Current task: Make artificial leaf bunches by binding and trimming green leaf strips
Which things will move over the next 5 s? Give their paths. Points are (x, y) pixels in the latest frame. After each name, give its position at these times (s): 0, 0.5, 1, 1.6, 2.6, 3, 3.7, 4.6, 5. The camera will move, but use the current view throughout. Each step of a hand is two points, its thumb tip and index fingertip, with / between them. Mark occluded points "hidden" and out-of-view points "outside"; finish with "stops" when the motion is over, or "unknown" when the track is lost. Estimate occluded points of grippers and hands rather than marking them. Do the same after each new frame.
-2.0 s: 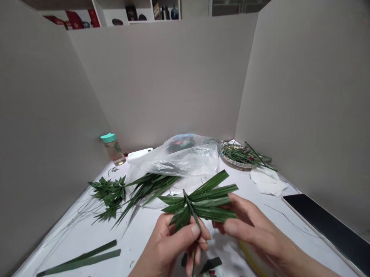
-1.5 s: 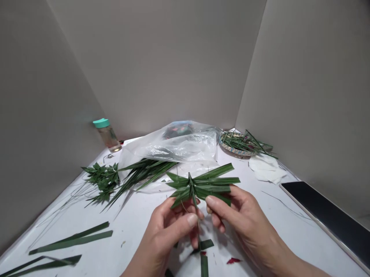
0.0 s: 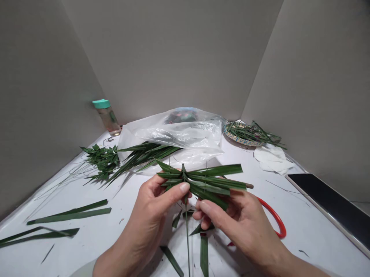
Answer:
woven green leaf bunch with thin stem: (192, 181) (164, 157) (158, 153) (170, 161) (191, 261) (178, 255) (177, 234) (161, 249) (168, 247)
left hand: (191, 179)/(188, 180) (167, 160)/(152, 173) (158, 159)/(148, 164) (170, 167)/(160, 163) (190, 187)/(190, 180) (191, 177)/(193, 176) (214, 174)/(215, 178) (205, 157)/(205, 163) (209, 161)/(207, 165)
right hand: (198, 199)/(195, 203) (189, 250)/(179, 260) (205, 276)/(172, 248) (230, 188)/(207, 199) (222, 159)/(212, 169) (222, 157)/(220, 162) (215, 167)/(208, 178) unknown

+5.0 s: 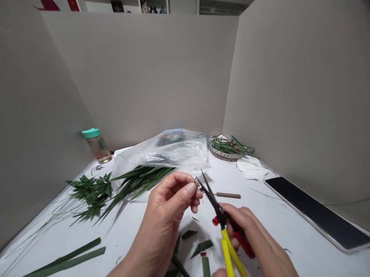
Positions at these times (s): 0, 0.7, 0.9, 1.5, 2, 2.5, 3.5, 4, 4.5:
woven green leaf bunch with thin stem: (175, 263) (191, 258) (195, 260) hidden hidden hidden (199, 268) outside outside
scissors with red and yellow handles: hidden hidden (214, 230) (213, 230) (211, 230) (211, 231) (238, 231) (245, 233) (268, 245)
left hand: (199, 182)/(198, 185) (204, 187)/(197, 191) (205, 190)/(200, 194) (207, 193)/(206, 191) (208, 194)/(205, 192) (210, 195)/(206, 192) (207, 191)/(203, 209) (214, 198)/(213, 204) (195, 185)/(198, 184)

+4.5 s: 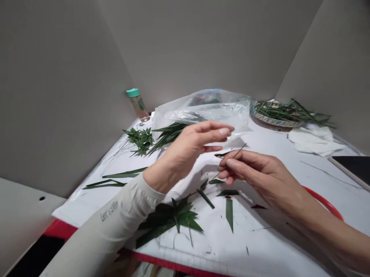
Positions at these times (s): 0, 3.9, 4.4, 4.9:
woven green leaf bunch with thin stem: (171, 217) hidden outside hidden
right hand: (223, 159)/(220, 169) outside unknown

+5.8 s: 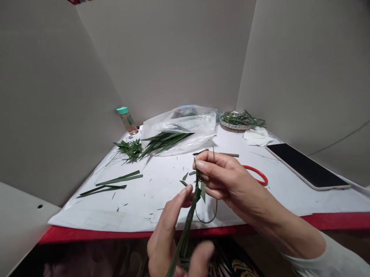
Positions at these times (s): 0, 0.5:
woven green leaf bunch with thin stem: (191, 212) (165, 173)
left hand: (198, 227)/(186, 195) (170, 177)/(180, 180)
right hand: (191, 164)/(199, 170) (188, 132)/(174, 143)

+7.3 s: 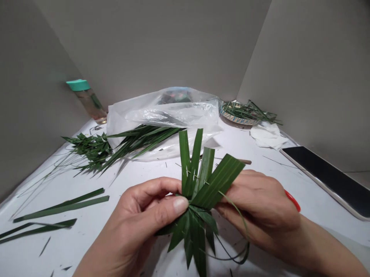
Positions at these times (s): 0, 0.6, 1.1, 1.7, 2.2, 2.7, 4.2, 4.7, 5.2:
woven green leaf bunch with thin stem: (198, 202) (197, 201) (197, 201) (197, 196) (201, 198) (206, 201) (210, 207) (207, 207) (195, 208)
left hand: (191, 202)/(193, 187) (193, 199)/(195, 189) (196, 201)/(199, 190) (190, 196)/(192, 185) (194, 198)/(194, 186) (191, 196)/(190, 188) (191, 188)/(183, 164) (188, 189)/(182, 164) (196, 190)/(185, 163)
right hand: (212, 203)/(207, 217) (209, 195)/(202, 209) (211, 199)/(207, 217) (211, 194)/(205, 207) (210, 195)/(203, 210) unknown

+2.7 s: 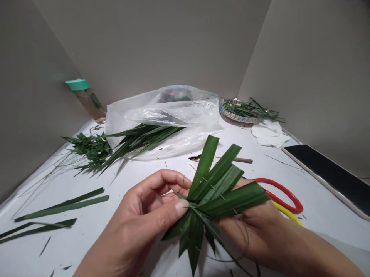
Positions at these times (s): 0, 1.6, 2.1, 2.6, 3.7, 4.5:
woven green leaf bunch with thin stem: (205, 202) (209, 208) (207, 207) (193, 209) (200, 205) (203, 209)
left hand: (190, 197)/(189, 189) (190, 189)/(182, 164) (186, 189)/(181, 164) (195, 190)/(184, 163) (199, 189)/(195, 207) (199, 190)/(195, 210)

